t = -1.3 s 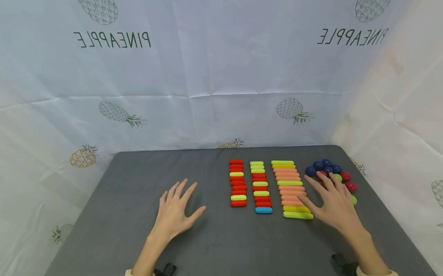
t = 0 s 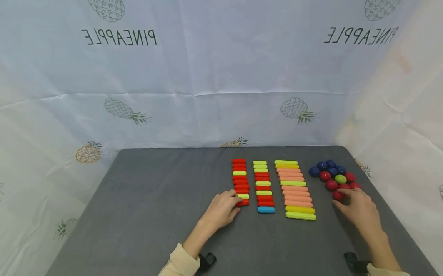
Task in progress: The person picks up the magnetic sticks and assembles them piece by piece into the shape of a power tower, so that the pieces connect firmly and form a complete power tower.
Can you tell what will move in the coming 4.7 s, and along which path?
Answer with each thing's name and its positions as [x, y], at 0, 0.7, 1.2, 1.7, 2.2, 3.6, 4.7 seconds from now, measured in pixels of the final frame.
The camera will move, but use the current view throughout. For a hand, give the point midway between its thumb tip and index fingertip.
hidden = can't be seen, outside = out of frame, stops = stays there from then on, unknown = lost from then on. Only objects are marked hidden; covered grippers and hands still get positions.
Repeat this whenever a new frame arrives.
short red magnetic stick: [242, 203] [237, 209] [232, 217] [230, 219] [223, 232] [226, 217] [226, 215]
red magnetic ball: [338, 195] [315, 192] [251, 207] [238, 211] [222, 213] [213, 218] [213, 220]
green magnetic ball: [361, 202] [361, 202] [361, 202] [361, 202] [361, 202] [319, 186] [238, 206]
left hand: [241, 209] [240, 212] [234, 221] [233, 220] [227, 217] [225, 222] [226, 221]
right hand: [341, 200] [312, 194] [249, 212] [235, 217] [260, 197] [317, 188] [233, 213]

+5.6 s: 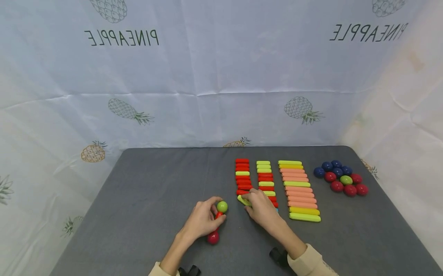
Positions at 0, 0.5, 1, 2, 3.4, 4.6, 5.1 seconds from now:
short red magnetic stick: [219, 218] [219, 218] [217, 220] [214, 231] [216, 237] [218, 234] [223, 233]
red magnetic ball: [213, 238] [214, 238] [212, 240] [223, 248] [226, 247] [233, 242] [237, 237]
green magnetic ball: [222, 207] [222, 206] [220, 209] [209, 222] [206, 223] [209, 228] hidden
short yellow-green magnetic stick: [244, 201] [236, 210] [232, 213] [219, 213] [216, 217] [214, 216] hidden
green magnetic ball: [346, 180] [346, 180] [346, 180] hidden [240, 192] [222, 205] [218, 203]
short red magnetic stick: [243, 192] [243, 192] [243, 192] [243, 192] hidden [241, 196] [231, 213]
left hand: [224, 213] [224, 213] [225, 215] [223, 224] [219, 220] [226, 216] [230, 219]
right hand: [244, 206] [234, 214] [232, 216] [348, 171] [238, 194] [239, 199] [231, 216]

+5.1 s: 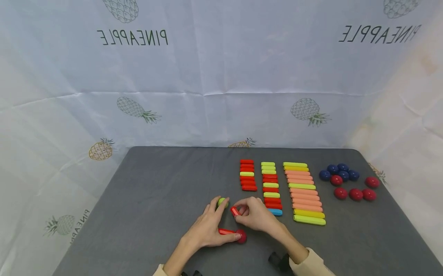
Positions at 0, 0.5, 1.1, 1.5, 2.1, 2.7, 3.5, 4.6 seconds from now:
short red magnetic stick: [227, 232] [226, 232] [225, 228] [225, 228] [225, 226] [226, 219] [228, 213] [227, 213]
red magnetic ball: [241, 237] [241, 239] [239, 231] [239, 229] [240, 227] [240, 222] [240, 214] [240, 214]
green magnetic ball: hidden hidden hidden [214, 227] [212, 223] [213, 217] [215, 210] [214, 211]
short yellow-green magnetic stick: hidden hidden [219, 216] [219, 215] [219, 212] [220, 206] [221, 201] [220, 201]
green magnetic ball: [223, 202] [222, 203] [226, 203] [225, 202] [226, 200] [227, 195] [229, 191] [227, 190]
short red magnetic stick: [235, 212] [231, 219] [230, 214] [232, 215] [233, 214] [233, 208] [234, 202] [233, 202]
short red magnetic stick: [249, 189] [249, 189] [249, 189] [249, 189] [246, 191] [240, 192] [240, 206] [240, 208]
left hand: [235, 219] [234, 218] [230, 218] [227, 218] [225, 219] [226, 212] [227, 206] [225, 206]
right hand: [235, 216] [231, 222] [228, 217] [232, 211] [246, 194] [240, 196] [237, 213] [237, 215]

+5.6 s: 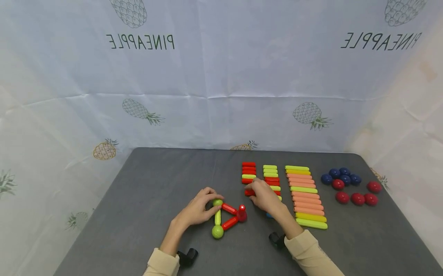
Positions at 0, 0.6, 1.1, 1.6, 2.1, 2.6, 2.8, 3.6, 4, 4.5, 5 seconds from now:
short red magnetic stick: [230, 224] [233, 204] [234, 202] [233, 202] [230, 203] [230, 202] [228, 204] [223, 198] stops
red magnetic ball: [242, 217] [231, 192] [231, 191] [230, 192] [221, 195] [219, 196] [217, 199] [214, 207] stops
green magnetic ball: [217, 232] [236, 218] [238, 217] [237, 215] [241, 211] [242, 211] [241, 208] [231, 188] stops
short yellow-green magnetic stick: [217, 218] [223, 213] [225, 212] [225, 212] [228, 216] [230, 217] [231, 216] [235, 198] stops
green magnetic ball: [217, 203] [210, 206] [212, 208] [212, 209] [217, 222] [217, 224] [221, 226] [240, 211] stops
short red magnetic stick: [229, 209] [221, 199] [222, 200] [222, 200] [219, 207] [219, 209] [218, 213] [227, 209] stops
short red magnetic stick: [242, 209] [231, 186] [231, 185] [230, 184] [220, 188] [219, 189] [216, 192] [213, 199] stops
short red magnetic stick: [249, 192] [250, 178] [239, 205] [239, 209] [242, 204] [242, 204] [241, 200] [230, 181] stops
short red magnetic stick: [247, 181] [247, 181] [247, 181] [247, 181] [247, 181] [246, 181] [247, 185] [243, 196] [240, 205] stops
left hand: [221, 206] [217, 206] [217, 214] [217, 214] [212, 218] [219, 197] [218, 201] [216, 210] stops
right hand: [248, 196] [248, 183] [237, 210] [235, 216] [242, 208] [246, 188] [245, 190] [240, 200] [238, 212] [239, 209] [300, 181]

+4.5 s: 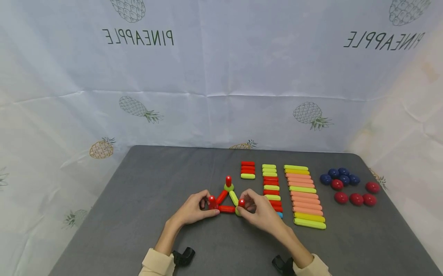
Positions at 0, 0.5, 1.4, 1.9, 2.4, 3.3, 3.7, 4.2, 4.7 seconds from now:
red magnetic ball: [341, 198] [341, 198] [319, 183] [250, 192] [244, 196] stops
red magnetic ball: [356, 199] [356, 199] [356, 199] [356, 199] [356, 199] [355, 199] [355, 199] [339, 183] [260, 179]
right hand: [238, 209] [300, 181] [317, 184] [245, 196] [238, 202] [341, 185] [354, 198] [339, 182] [254, 182]

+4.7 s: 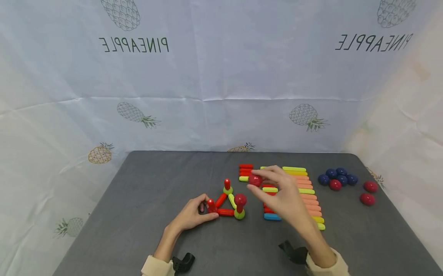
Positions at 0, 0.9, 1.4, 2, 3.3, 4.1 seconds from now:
red magnetic ball: [212, 209] hidden hidden [211, 206] [213, 198] [219, 196]
green magnetic ball: [228, 190] [230, 190] [233, 194] [236, 199] [239, 204] [240, 214]
short yellow-green magnetic stick: [232, 201] hidden hidden [235, 206] [231, 213] [227, 218]
green magnetic ball: [239, 214] hidden hidden [233, 227] [222, 225] [214, 223]
short red magnetic stick: [226, 212] hidden hidden [221, 216] [216, 208] [218, 205]
short red magnetic stick: [210, 203] hidden hidden [210, 202] [212, 192] [219, 190]
short red magnetic stick: [227, 184] [228, 184] [228, 180] [236, 192] [239, 197] [239, 207]
short red magnetic stick: [239, 209] hidden hidden [233, 221] [221, 221] [214, 220]
red magnetic ball: [240, 200] [241, 200] [238, 206] [234, 214] [221, 213] [213, 212]
red magnetic ball: [255, 180] [206, 198] [207, 194] [208, 194] [211, 184] [218, 182]
red magnetic ball: [335, 185] [335, 185] [335, 185] hidden [333, 179] [236, 198]
right hand: [251, 184] [200, 202] [206, 198] [315, 170] [332, 179] [234, 203]

